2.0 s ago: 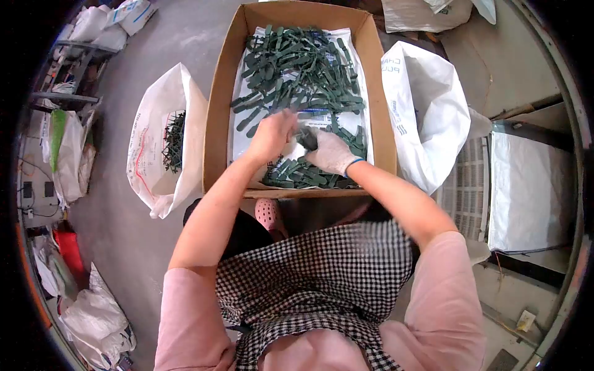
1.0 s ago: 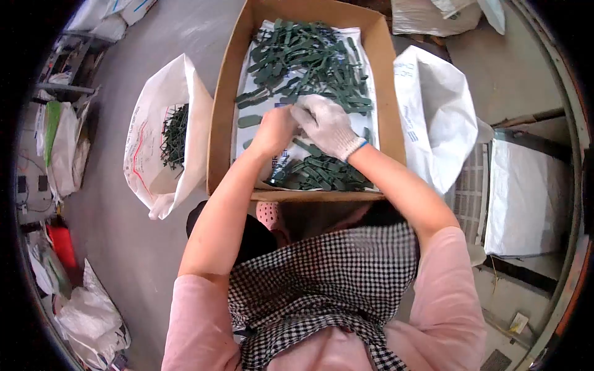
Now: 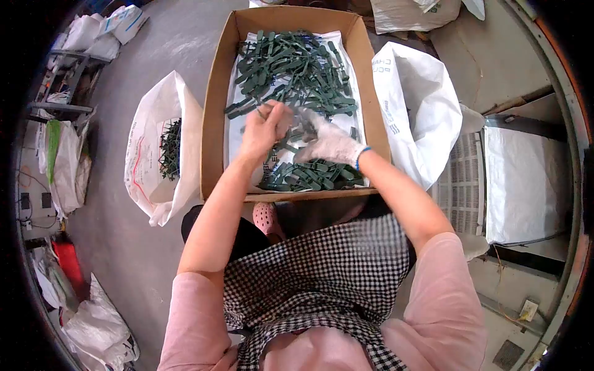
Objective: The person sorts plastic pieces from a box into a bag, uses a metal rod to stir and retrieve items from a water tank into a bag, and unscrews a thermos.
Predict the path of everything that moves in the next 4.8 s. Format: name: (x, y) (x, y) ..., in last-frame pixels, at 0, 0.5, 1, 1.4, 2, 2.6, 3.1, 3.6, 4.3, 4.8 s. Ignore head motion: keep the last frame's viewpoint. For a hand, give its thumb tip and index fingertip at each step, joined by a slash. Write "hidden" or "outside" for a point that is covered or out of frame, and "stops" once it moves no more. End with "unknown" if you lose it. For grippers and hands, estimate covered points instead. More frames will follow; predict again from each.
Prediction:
green plastic pieces on a sprue: hidden (340, 103) (330, 106) (292, 135) (287, 133) hidden hidden hidden hidden hidden
green plastic pieces on a sprue: hidden hidden hidden hidden hidden hidden hidden (307, 107) (297, 131) (295, 146)
left hand: (282, 107)/(289, 118) (285, 110)/(296, 121) (179, 121)/(174, 119) (210, 130)/(201, 114) (272, 113)/(293, 113) (269, 109)/(270, 98) (261, 115)/(275, 118) (262, 104)/(261, 102) (287, 114)/(278, 106) (267, 99)/(278, 129)
right hand: (295, 156)/(298, 126) (301, 148)/(300, 130) (343, 101)/(342, 100) (314, 146)/(311, 137) (278, 161)/(294, 99) (290, 158)/(293, 144) (276, 143)/(279, 127) (321, 107)/(323, 103) (300, 155)/(301, 122) (294, 168)/(285, 143)

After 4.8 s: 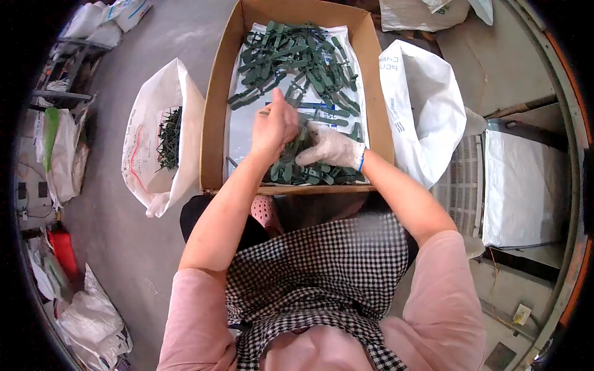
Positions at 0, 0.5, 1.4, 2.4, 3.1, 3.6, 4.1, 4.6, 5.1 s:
green plastic pieces on a sprue: hidden hidden (317, 138) (330, 123) hidden hidden hidden hidden hidden
green plastic pieces on a sprue: hidden hidden hidden hidden (305, 109) (286, 113) (313, 139) (300, 134) hidden
left hand: (275, 89)/(285, 121) (297, 94)/(299, 127) (321, 118)/(306, 136) (323, 100)/(307, 128) (206, 116)/(194, 126) (255, 113)/(249, 89) (309, 121)/(305, 100) (290, 104)/(295, 114) (270, 93)/(276, 91)
right hand: (300, 161)/(291, 135) (291, 164)/(285, 151) (328, 149)/(317, 106) (319, 146)/(311, 125) (300, 126)/(323, 112) (306, 120)/(309, 124) (318, 128)/(313, 141) (295, 150)/(300, 114) (310, 106)/(312, 104)

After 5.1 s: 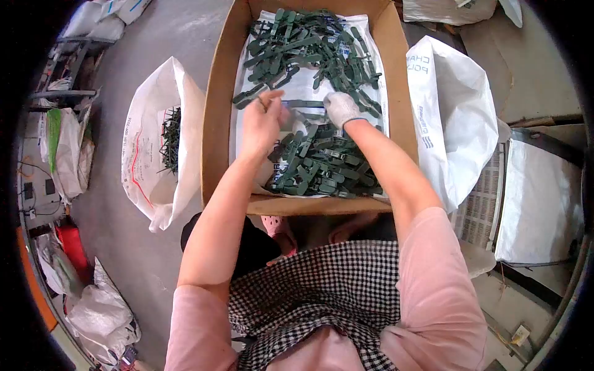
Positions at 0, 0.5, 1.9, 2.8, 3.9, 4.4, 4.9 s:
green plastic pieces on a sprue: (309, 108) (321, 143) hidden hidden hidden hidden hidden
green plastic pieces on a sprue: hidden hidden hidden (320, 101) (331, 132) (336, 140) hidden
left hand: (277, 98)/(285, 95) (303, 109)/(306, 136) (321, 120)/(305, 114) (194, 115)/(188, 123) (322, 127)/(297, 126) (319, 115)/(323, 127) (210, 123)/(208, 118)
right hand: (326, 107)/(328, 104) (321, 160)/(332, 87) (337, 143)/(337, 136) (320, 122)/(336, 109) (344, 155)/(348, 149) (321, 176)/(330, 128) (331, 150)/(322, 139)

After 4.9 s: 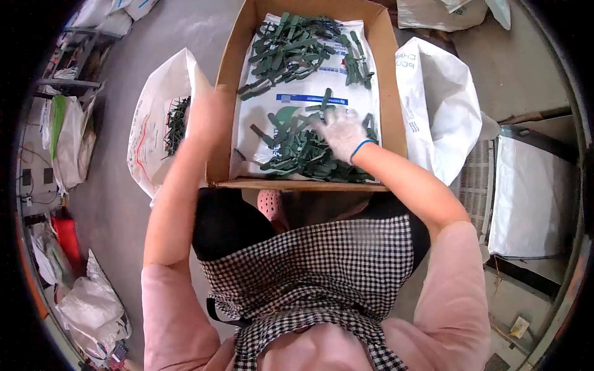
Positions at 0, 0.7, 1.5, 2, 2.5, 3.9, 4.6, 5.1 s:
green plastic pieces on a sprue: hidden (319, 121) (309, 117) (313, 112) (233, 116) hidden hidden hidden
green plastic pieces on a sprue: hidden hidden hidden hidden hidden hidden (331, 80) (344, 105)
left hand: (221, 103)/(218, 99) (310, 92)/(313, 108) (300, 103)/(299, 107) (290, 90)/(306, 99) (234, 82)/(240, 96) (315, 89)/(327, 105) (285, 75)/(288, 88) (340, 99)/(326, 92)
right hand: (327, 134)/(319, 125) (320, 150)/(328, 94) (311, 135)/(316, 112) (309, 125)/(308, 99) (315, 136)/(314, 108) (320, 133)/(329, 89) (329, 96)/(338, 91) (364, 134)/(362, 126)

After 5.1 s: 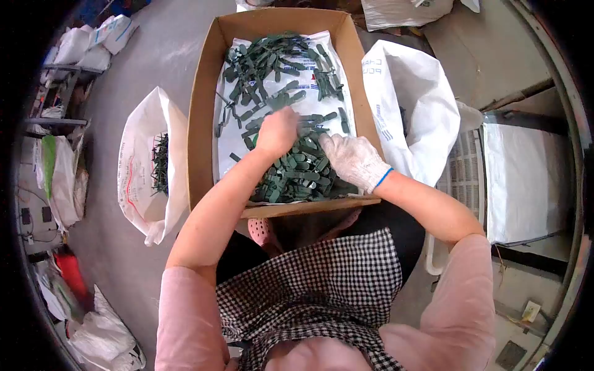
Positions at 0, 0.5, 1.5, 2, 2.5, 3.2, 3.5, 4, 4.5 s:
green plastic pieces on a sprue: (311, 125) (308, 146) hidden hidden hidden hidden hidden hidden hidden
green plastic pieces on a sprue: (327, 82) (327, 82) (317, 89) (313, 134) (312, 145) hidden hidden hidden hidden
green plastic pieces on a sprue: hidden hidden hidden (319, 90) (319, 90) (301, 93) (303, 104) (304, 134) (297, 142)
left hand: (306, 120)/(292, 115) (291, 114)/(303, 131) (172, 126)/(166, 118) (300, 126)/(293, 129) (284, 105)/(300, 130) (188, 120)/(178, 116) (306, 112)/(297, 101) (293, 118)/(304, 126) (278, 120)/(286, 135)
right hand: (334, 152)/(332, 143) (304, 177)/(326, 115) (327, 94)/(330, 95) (323, 156)/(321, 132) (300, 170)/(299, 122) (310, 83)/(310, 83) (304, 100)/(300, 93) (306, 164)/(294, 122) (302, 159)/(289, 127)

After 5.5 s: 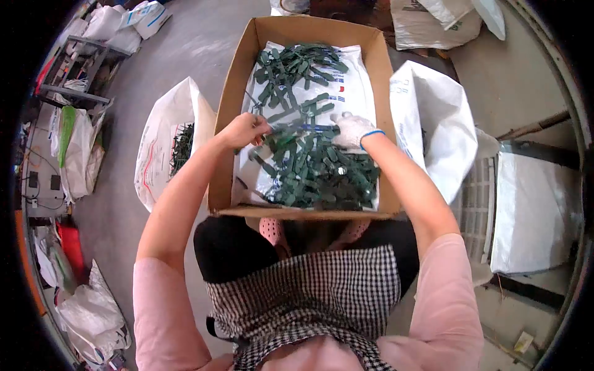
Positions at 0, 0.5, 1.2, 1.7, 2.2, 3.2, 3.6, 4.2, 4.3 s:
large handful of green plastic pieces: (329, 181) (329, 181) (336, 189) (344, 188) (362, 138) hidden hidden hidden hidden
small handful of green plastic pieces: hidden hidden hidden hidden hidden (314, 185) (320, 179) (340, 192) (337, 192)
left hand: (269, 126)/(262, 133) (297, 73)/(281, 62) (312, 166)/(309, 188) (328, 150)/(336, 164) (358, 109)/(352, 115) (278, 175)/(262, 194) (307, 189)/(290, 183) (334, 160)/(340, 178) (330, 166)/(335, 180)
right hand: (335, 140)/(337, 120) (309, 70)/(316, 50) (339, 148)/(353, 150) (340, 154)/(340, 163) (386, 107)/(387, 120) (342, 143)/(351, 140) (343, 160)/(346, 153) (342, 165)/(344, 182) (341, 162)/(345, 178)

